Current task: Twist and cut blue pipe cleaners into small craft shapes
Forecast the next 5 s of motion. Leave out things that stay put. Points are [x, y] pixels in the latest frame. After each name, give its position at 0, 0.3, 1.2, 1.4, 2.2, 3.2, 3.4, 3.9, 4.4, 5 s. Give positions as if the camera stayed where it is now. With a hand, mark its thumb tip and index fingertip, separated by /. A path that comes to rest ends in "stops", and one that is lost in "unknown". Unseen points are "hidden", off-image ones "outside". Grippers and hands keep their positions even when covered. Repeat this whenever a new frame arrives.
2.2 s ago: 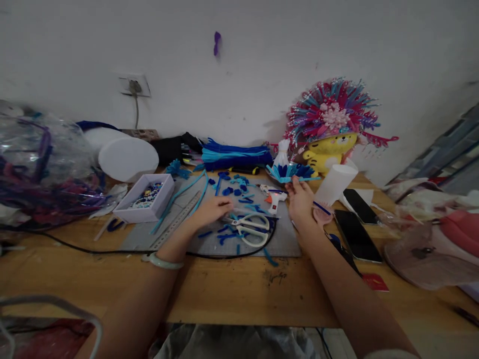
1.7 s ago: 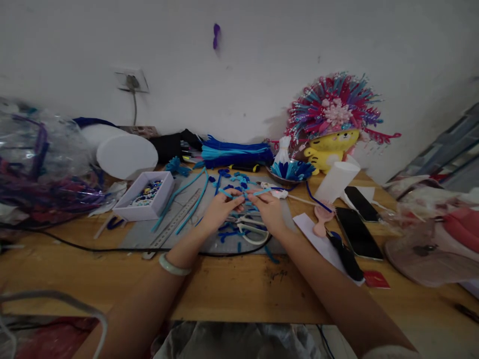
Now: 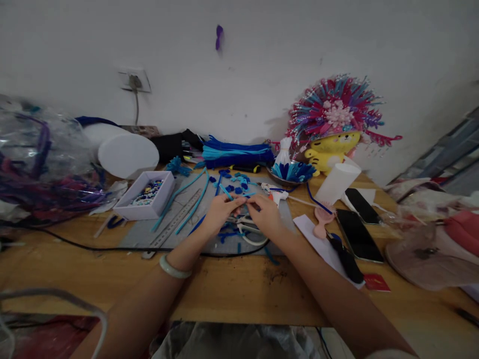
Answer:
light blue pipe cleaner: [245, 198] [241, 196] [246, 198] [245, 200] [240, 204] [236, 206] [235, 207] [244, 201] [247, 197] [243, 200]
left hand: [246, 198]/[243, 202] [240, 192]/[241, 193] [245, 199]/[244, 210] [245, 202]/[245, 213] [240, 205]/[239, 211] [232, 197]/[230, 202] [231, 196]/[229, 201] [235, 195]/[235, 190] [241, 197]/[244, 199] [241, 203]/[239, 208]
right hand: [248, 203]/[244, 207] [247, 202]/[245, 203] [244, 206]/[243, 209] [242, 208]/[244, 213] [239, 215]/[239, 215] [238, 216]/[241, 218] [236, 220]/[239, 220] [248, 200]/[250, 205] [250, 198]/[257, 203] [245, 199]/[246, 205]

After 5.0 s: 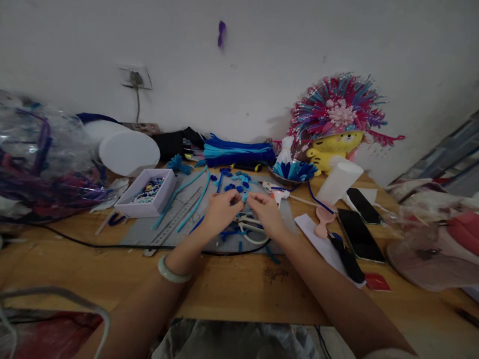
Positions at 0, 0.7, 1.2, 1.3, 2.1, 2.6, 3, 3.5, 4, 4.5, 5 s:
left hand: [243, 202]/[241, 207] [242, 199]/[245, 200] [248, 200]/[246, 202] [248, 201]/[246, 201] [243, 202]/[246, 203] [245, 203]/[245, 208] [246, 206]/[247, 211] [244, 200]/[247, 196] [242, 199]/[246, 200] [243, 202]/[246, 204] [242, 197]/[244, 196]
right hand: [247, 198]/[248, 204] [250, 198]/[258, 203] [249, 199]/[254, 206] [250, 197]/[252, 203] [248, 201]/[247, 201] [248, 204]/[246, 202] [253, 201]/[250, 207] [255, 202]/[251, 202] [251, 202]/[251, 203] [249, 202]/[249, 201] [248, 198]/[246, 194]

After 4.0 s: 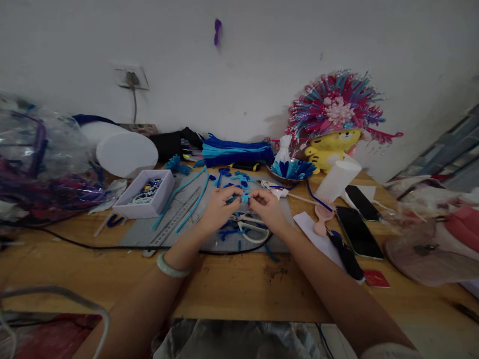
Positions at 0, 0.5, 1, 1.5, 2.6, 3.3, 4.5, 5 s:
left hand: [240, 198]/[245, 199] [242, 201]/[245, 204] [241, 196]/[243, 195] [245, 202]/[247, 204] [246, 200]/[247, 202] [241, 198]/[242, 190] [244, 199]/[243, 200] [245, 195]/[243, 194]
right hand: [249, 201]/[249, 202] [248, 201]/[248, 200] [247, 197]/[245, 193] [251, 201]/[246, 201] [250, 194]/[250, 198] [248, 197]/[247, 202] stops

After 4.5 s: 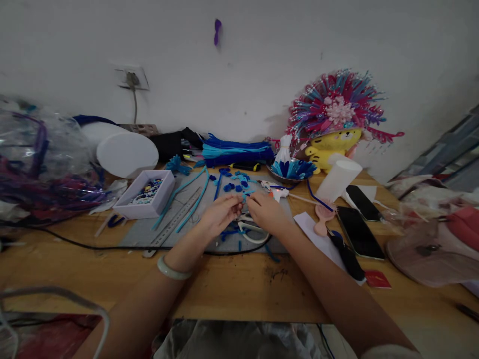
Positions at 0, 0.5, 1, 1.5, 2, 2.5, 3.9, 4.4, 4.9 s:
right hand: [249, 205]/[245, 207] [246, 203]/[247, 206] [249, 205]/[248, 209] [246, 199]/[247, 203] [249, 200]/[245, 201] [248, 200]/[245, 200] [246, 202]/[250, 201] [249, 197]/[251, 198] [247, 206]/[249, 197]

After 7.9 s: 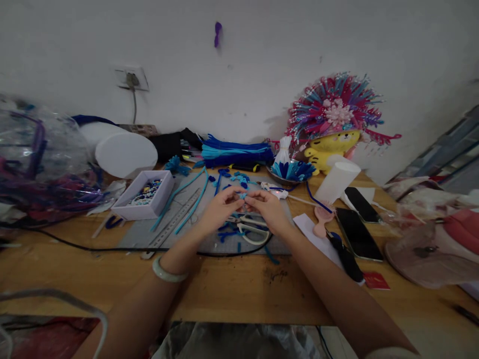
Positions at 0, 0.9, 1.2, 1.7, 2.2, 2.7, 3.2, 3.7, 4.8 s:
left hand: [245, 201]/[246, 194] [241, 203]/[244, 200] [244, 203]/[245, 199] [245, 199]/[243, 200] [245, 200]/[245, 197] [247, 202]/[245, 203] [245, 197]/[244, 195] [248, 202]/[242, 208] [242, 201]/[239, 206]
right hand: [245, 198]/[248, 198] [246, 201]/[248, 207] [246, 201]/[248, 207] [245, 209]/[245, 212] [249, 198]/[248, 206] [248, 206]/[253, 211] [247, 196]/[248, 198] [244, 198]/[245, 204] [243, 205]/[240, 204]

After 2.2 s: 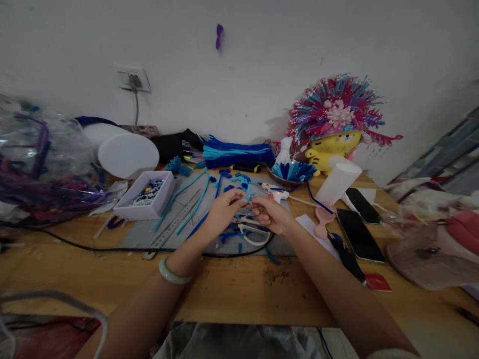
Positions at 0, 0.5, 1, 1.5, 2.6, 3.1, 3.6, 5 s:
left hand: [246, 201]/[246, 198] [248, 202]/[247, 204] [246, 198]/[246, 196] [249, 203]/[244, 209] [243, 202]/[241, 207] [247, 199]/[245, 200] stops

